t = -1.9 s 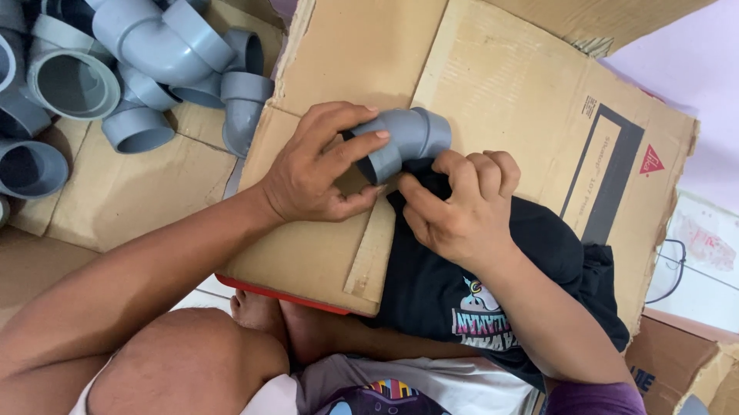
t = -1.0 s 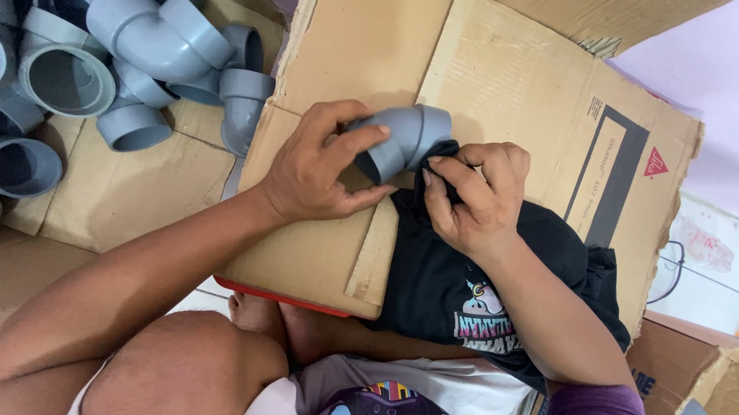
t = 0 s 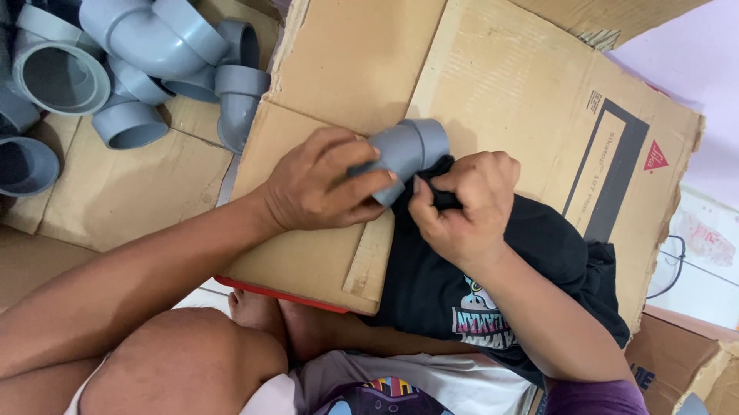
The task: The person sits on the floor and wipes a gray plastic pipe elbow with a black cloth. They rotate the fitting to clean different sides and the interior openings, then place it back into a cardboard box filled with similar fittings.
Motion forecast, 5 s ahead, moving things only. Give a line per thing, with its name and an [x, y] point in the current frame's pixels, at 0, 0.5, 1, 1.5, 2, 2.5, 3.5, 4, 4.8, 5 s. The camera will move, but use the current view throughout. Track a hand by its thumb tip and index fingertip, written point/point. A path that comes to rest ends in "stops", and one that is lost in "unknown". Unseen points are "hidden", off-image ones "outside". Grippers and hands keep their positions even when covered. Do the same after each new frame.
gray plastic pipe elbow: [401, 156] [399, 150] [394, 133] [405, 155] [411, 154] [410, 154] [381, 129] [376, 147] [375, 154] [379, 159]
black printed T-shirt cloth: [502, 274] [503, 273] [506, 273] [505, 271] [509, 274] [511, 274] [511, 271] [516, 272] [521, 274] [514, 271]
left hand: [386, 202]/[389, 174] [396, 196]/[378, 142] [397, 191]/[390, 141] [393, 192]/[396, 165] [392, 188]/[392, 163] [390, 190]/[394, 162] [388, 185]/[389, 135] [399, 204]/[405, 148] [392, 200]/[406, 153] [407, 200]/[408, 144]
right hand: [419, 174]/[435, 187] [425, 167]/[430, 168] [436, 163]/[432, 171] [428, 172]/[429, 169] [417, 193]/[401, 193] [411, 187]/[400, 185] [404, 181]/[399, 166] [414, 177]/[403, 156] [410, 181]/[395, 174] [408, 183]/[398, 172]

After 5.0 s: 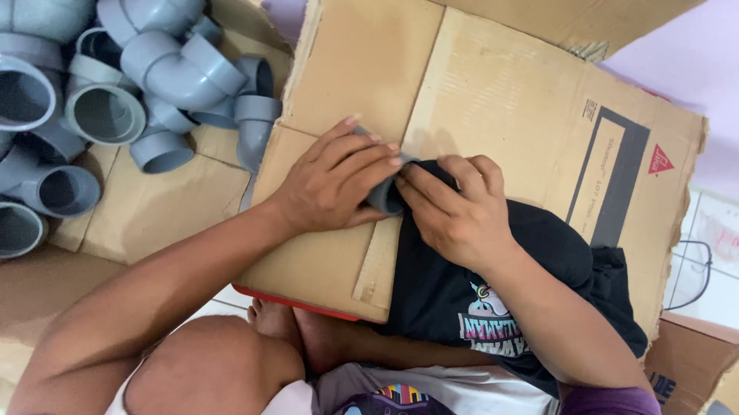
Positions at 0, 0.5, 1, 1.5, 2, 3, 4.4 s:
gray plastic pipe elbow: [379, 173] [382, 183] [382, 183] [378, 181] [386, 181] [381, 189] [363, 174]
left hand: [406, 209]/[403, 158] [399, 217]/[403, 154] [398, 209]/[403, 156] [397, 206]/[394, 147] [380, 210]/[407, 146] [379, 216]/[405, 159] [370, 197]/[420, 148]
right hand: [408, 194]/[398, 184] [413, 214]/[390, 215] [402, 208]/[392, 204] [411, 205]/[396, 201] [409, 201]/[397, 206] [412, 201]/[391, 197] [407, 222]/[395, 205]

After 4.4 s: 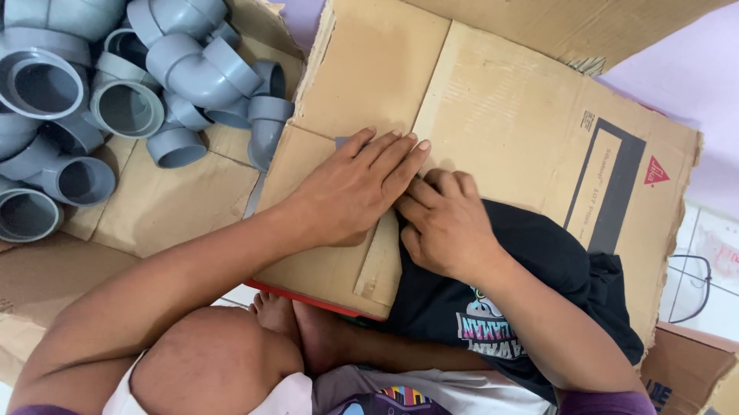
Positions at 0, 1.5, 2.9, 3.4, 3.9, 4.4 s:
gray plastic pipe elbow: [369, 173] [390, 179] [388, 177] [387, 191] [379, 177] [380, 190]
left hand: [376, 196]/[425, 149] [376, 208]/[422, 149] [377, 212]/[411, 156] [365, 216]/[414, 162] [379, 208]/[410, 167] [385, 212]/[404, 159]
right hand: [410, 221]/[399, 205] [407, 200]/[398, 198] [406, 201]/[395, 188] [414, 209]/[404, 205] [407, 199]/[398, 205] [402, 196]/[392, 196]

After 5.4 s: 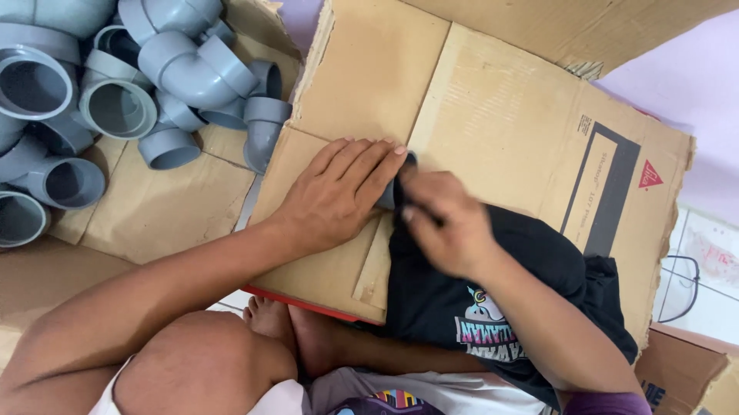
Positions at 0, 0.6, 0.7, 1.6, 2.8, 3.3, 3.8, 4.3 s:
gray plastic pipe elbow: [386, 184] [394, 187] [394, 185] [370, 180] [378, 176] [380, 176] [375, 187] [377, 193]
left hand: [373, 184]/[400, 152] [379, 186]/[409, 163] [379, 187]/[404, 160] [359, 212]/[386, 154] [389, 213]/[390, 168] [378, 187]/[388, 174] [364, 209]/[381, 173] [357, 217]/[390, 168]
right hand: [407, 211]/[405, 186] [420, 231]/[395, 209] [435, 224]/[420, 222] [398, 231]/[397, 187] [422, 206]/[401, 191] [391, 231]/[388, 201] [413, 213]/[403, 181] [380, 232]/[385, 197]

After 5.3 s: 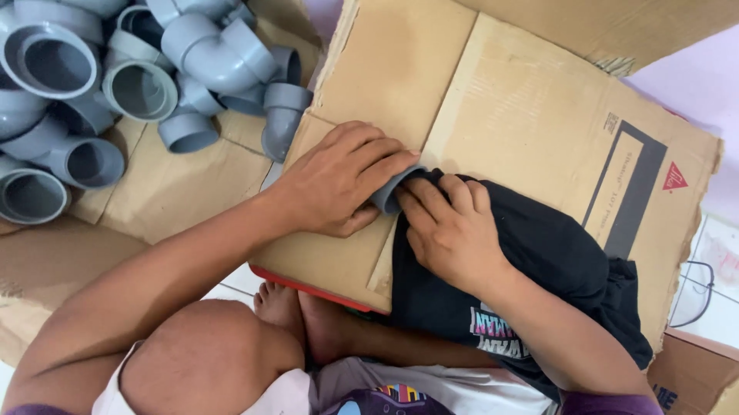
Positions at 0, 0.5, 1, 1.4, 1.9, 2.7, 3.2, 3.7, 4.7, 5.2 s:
gray plastic pipe elbow: [388, 187] [403, 184] [388, 194] [382, 186] [390, 192] [397, 180] [393, 170] [384, 175] [389, 179] [393, 176]
left hand: [377, 205]/[413, 156] [381, 212]/[425, 151] [387, 213]/[412, 159] [368, 215]/[407, 146] [382, 212]/[411, 156] [379, 199]/[421, 166] [389, 189]/[406, 183] [384, 188]/[413, 169] [380, 213]/[412, 167] [389, 191]/[414, 160]
right hand: [412, 211]/[397, 191] [425, 217]/[405, 209] [412, 233]/[386, 208] [415, 218]/[393, 198] [417, 211]/[395, 203] [410, 214]/[390, 201] [420, 209]/[398, 198] [422, 203]/[402, 195] [432, 207]/[403, 203] [420, 204]/[400, 200]

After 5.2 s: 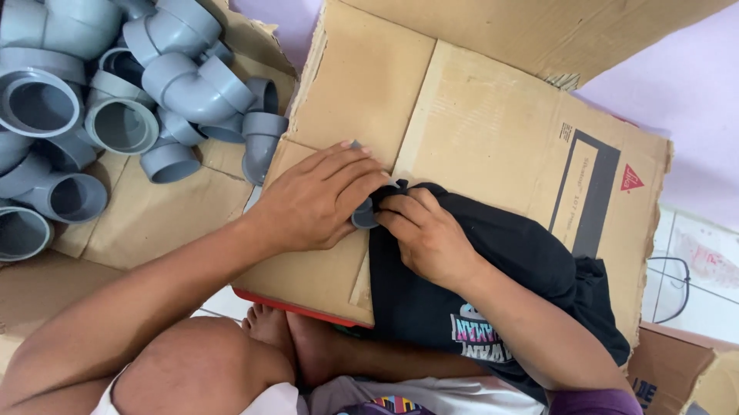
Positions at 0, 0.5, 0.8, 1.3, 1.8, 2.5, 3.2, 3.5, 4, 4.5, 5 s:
gray plastic pipe elbow: [366, 193] [362, 201] [360, 194] [365, 203] [366, 208] [361, 213] [366, 207] [362, 207] [362, 187] [356, 182] [351, 170]
left hand: [364, 207]/[383, 176] [347, 209]/[389, 180] [355, 217]/[381, 174] [350, 210]/[379, 171] [338, 206]/[386, 177] [344, 227]/[385, 182] [359, 223]/[382, 177] [354, 232]/[381, 171] [358, 198]/[379, 191] [366, 204]/[352, 155] [355, 164]/[312, 123]
right hand: [395, 217]/[376, 215] [399, 218]/[375, 217] [399, 221]/[373, 216] [408, 219]/[378, 212] [409, 217]/[380, 214] [398, 222]/[380, 215] [395, 218]/[375, 217] [395, 225]/[373, 219] [380, 233]/[359, 230] [410, 214]/[418, 178] [395, 229]/[386, 190]

